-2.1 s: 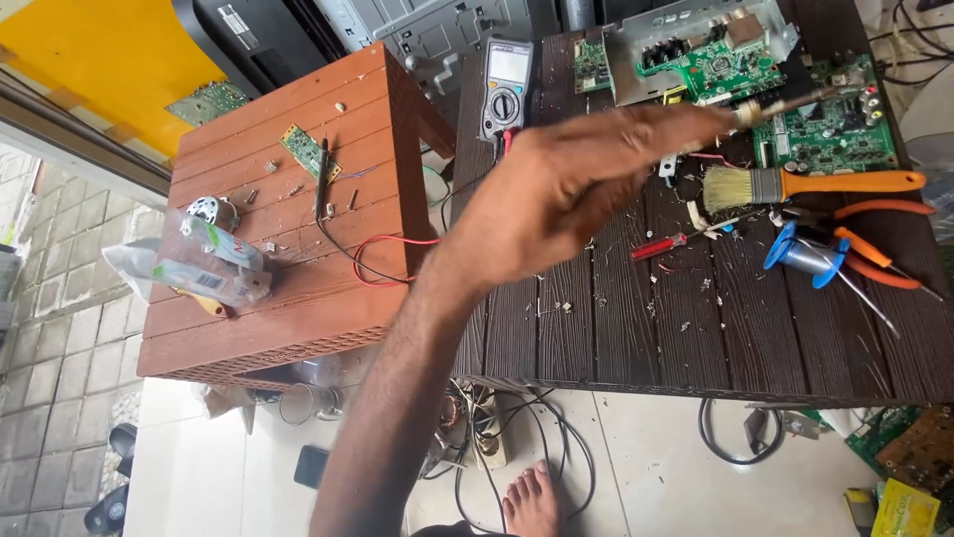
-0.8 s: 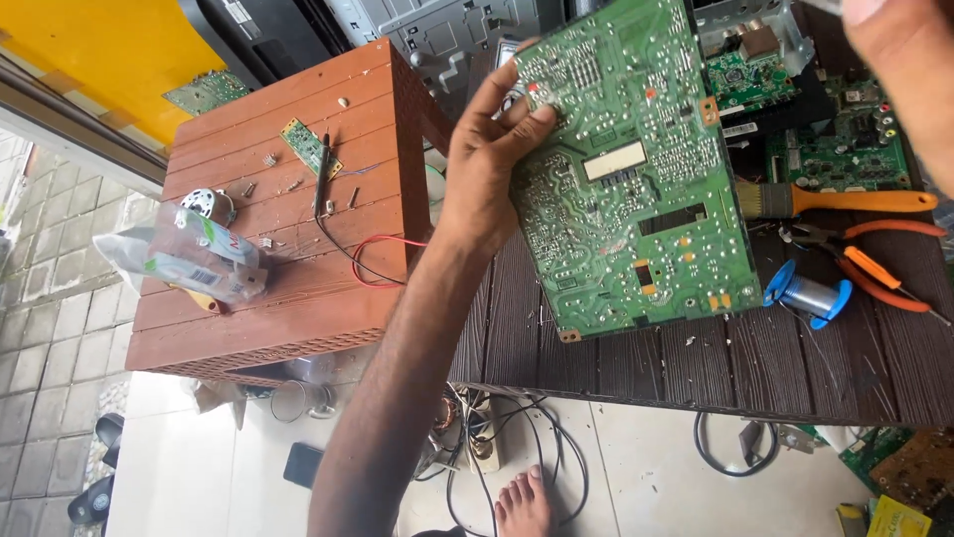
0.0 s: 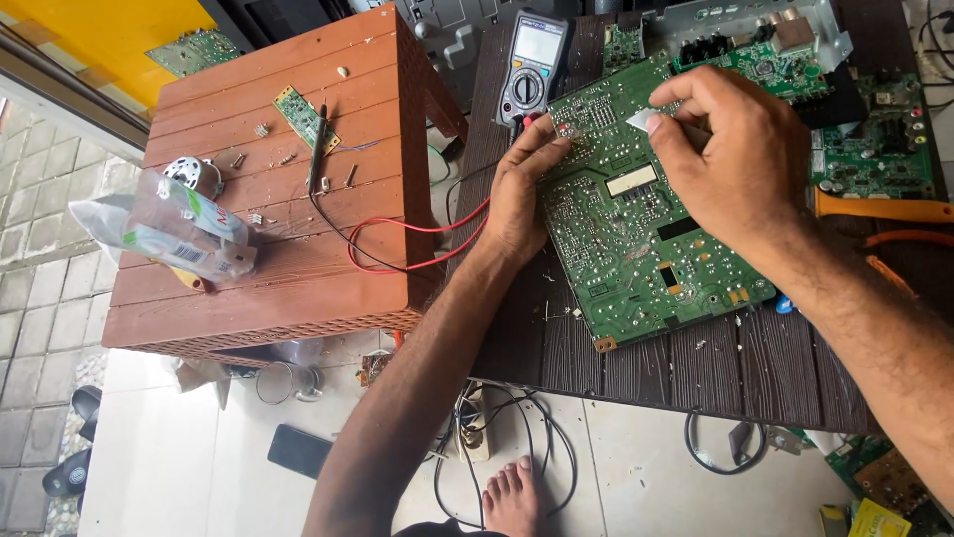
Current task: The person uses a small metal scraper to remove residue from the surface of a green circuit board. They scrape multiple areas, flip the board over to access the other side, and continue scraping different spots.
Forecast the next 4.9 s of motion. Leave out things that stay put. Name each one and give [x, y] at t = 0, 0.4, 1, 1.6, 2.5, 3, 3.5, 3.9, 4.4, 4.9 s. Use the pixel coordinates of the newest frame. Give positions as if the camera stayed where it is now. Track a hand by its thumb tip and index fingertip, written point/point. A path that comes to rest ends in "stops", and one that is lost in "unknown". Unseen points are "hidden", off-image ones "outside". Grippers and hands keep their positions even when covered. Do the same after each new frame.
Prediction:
small metal scraper blade: [647, 121] [623, 135] [630, 132] [622, 142] [623, 133] [624, 131] [621, 134] [616, 139] [618, 141] [613, 147]
right hand: [655, 115]/[659, 102] [631, 123]/[633, 121] [644, 118]/[641, 119] [630, 126]/[634, 134] [634, 119]/[638, 124] [634, 119]/[639, 121] [627, 123]/[633, 123] [624, 126]/[628, 128] [624, 126]/[629, 128] [618, 140]/[627, 141]

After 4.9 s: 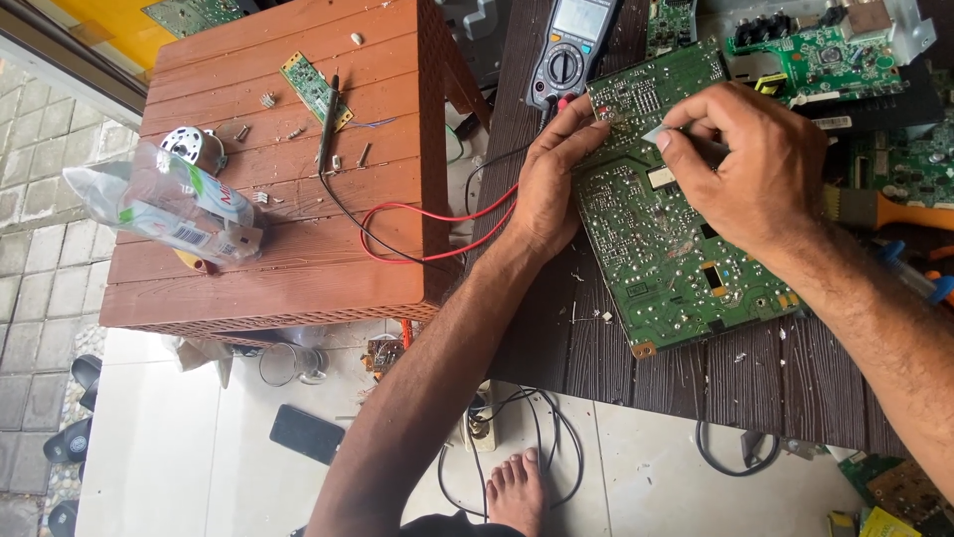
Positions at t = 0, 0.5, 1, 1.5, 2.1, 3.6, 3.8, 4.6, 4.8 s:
small metal scraper blade: [657, 137] [657, 147] [656, 176] [645, 176] [645, 179] [683, 168] [669, 199] [692, 196] [690, 198]
right hand: [663, 129]/[674, 132] [666, 136]/[669, 138] [661, 163]/[671, 163] [653, 166]/[658, 171] [653, 165]/[654, 172] [693, 148]/[703, 164] [672, 196]/[686, 194] [699, 182]/[709, 194] [698, 190]/[709, 200]

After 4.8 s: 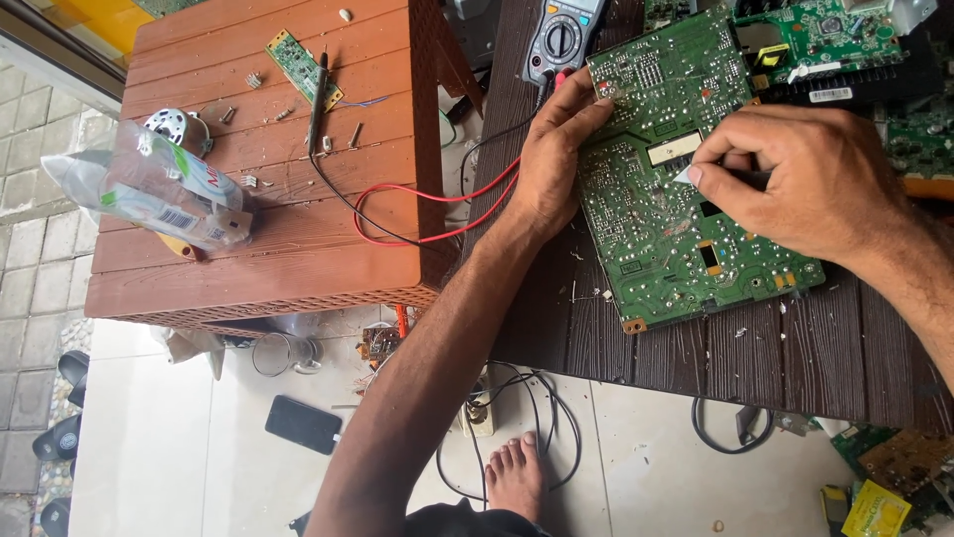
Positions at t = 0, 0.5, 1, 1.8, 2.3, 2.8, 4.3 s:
large green circuit board: [681, 167] [681, 170] [680, 170] [674, 172] [677, 174] [709, 121] outside
small metal scraper blade: [690, 176] [673, 185] [673, 205] [610, 194] [630, 188] hidden outside
left hand: [610, 105]/[617, 73] [612, 104]/[623, 67] [612, 101]/[626, 70] [609, 101]/[623, 70] [616, 103]/[625, 71] [628, 45]/outside outside
right hand: [698, 167]/[710, 177] [678, 170]/[697, 179] [670, 201]/[691, 203] [615, 185]/[629, 192] [638, 188]/[641, 180] [533, 419]/[525, 418] outside

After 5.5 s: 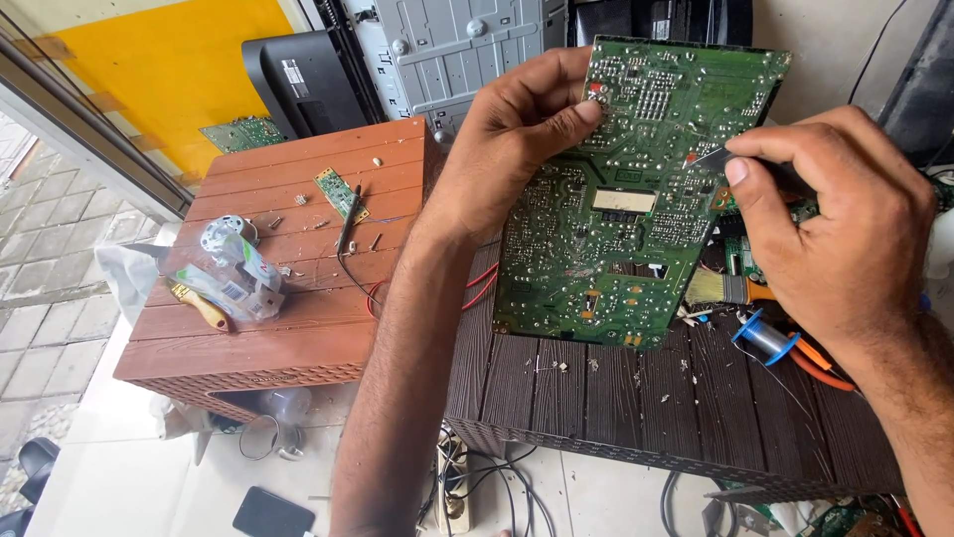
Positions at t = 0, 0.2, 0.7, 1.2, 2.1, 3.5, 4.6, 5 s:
large green circuit board: [626, 197] [625, 200] [622, 211] [626, 205] [640, 197] [630, 210] [584, 299] [600, 311]
small metal scraper blade: [715, 160] [713, 161] [698, 178] [699, 185] [708, 157] [715, 156] [658, 273] [672, 286]
left hand: [602, 111]/[617, 74] [604, 114]/[622, 78] [602, 131]/[609, 84] [602, 127]/[609, 77] [598, 123]/[605, 88] [594, 136]/[601, 105] [587, 194]/[586, 196] [601, 213]/[603, 215]
right hand: [745, 150]/[738, 150] [742, 151]/[734, 152] [719, 166]/[720, 172] [709, 183]/[715, 172] [722, 160]/[734, 158] [719, 157]/[735, 149] [656, 275]/[671, 292] [680, 286]/[691, 295]

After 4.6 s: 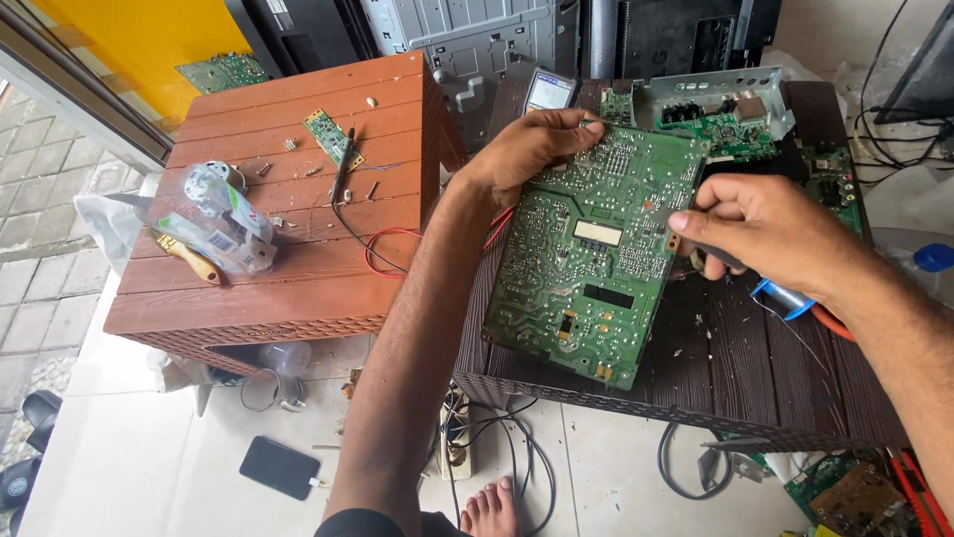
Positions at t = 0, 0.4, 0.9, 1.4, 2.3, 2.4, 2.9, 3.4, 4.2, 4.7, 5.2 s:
large green circuit board: [593, 251] [608, 264] [629, 272] [621, 269] stops
small metal scraper blade: [675, 222] [689, 236] [682, 199] [639, 180] [628, 177] [624, 175] [622, 174] [621, 175] [622, 176] [621, 179] [618, 186]
left hand: [602, 134]/[600, 137] [615, 158]/[616, 160] [605, 123]/[649, 160] [579, 113]/[643, 157] [577, 110]/[644, 154] [576, 109]/[643, 153] [571, 110]/[641, 152] stops
right hand: [674, 224]/[689, 243] [698, 236]/[708, 247] [688, 210]/[686, 195] [647, 180]/[646, 173] [634, 178]/[633, 164] [632, 176]/[631, 165] [631, 178]/[630, 171] [627, 180]/[628, 177] [632, 178]/[632, 169] [631, 180]/[632, 180] [625, 183]/[626, 178]

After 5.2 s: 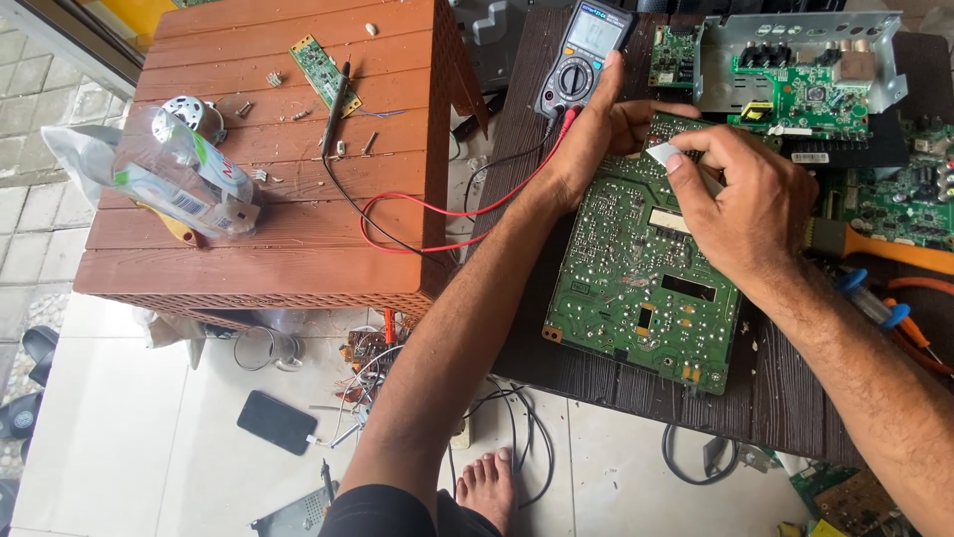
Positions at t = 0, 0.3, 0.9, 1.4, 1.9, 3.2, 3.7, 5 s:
small metal scraper blade: [666, 155] [671, 156] [616, 269] [610, 268] [612, 271] [607, 273] [605, 273] [608, 291]
right hand: [676, 152]/[678, 146] [682, 159]/[681, 147] [628, 254]/[625, 256] [620, 256]/[619, 262] [624, 257]/[622, 263] [616, 260]/[616, 265] [615, 260]/[613, 263] [613, 263]/[616, 276]

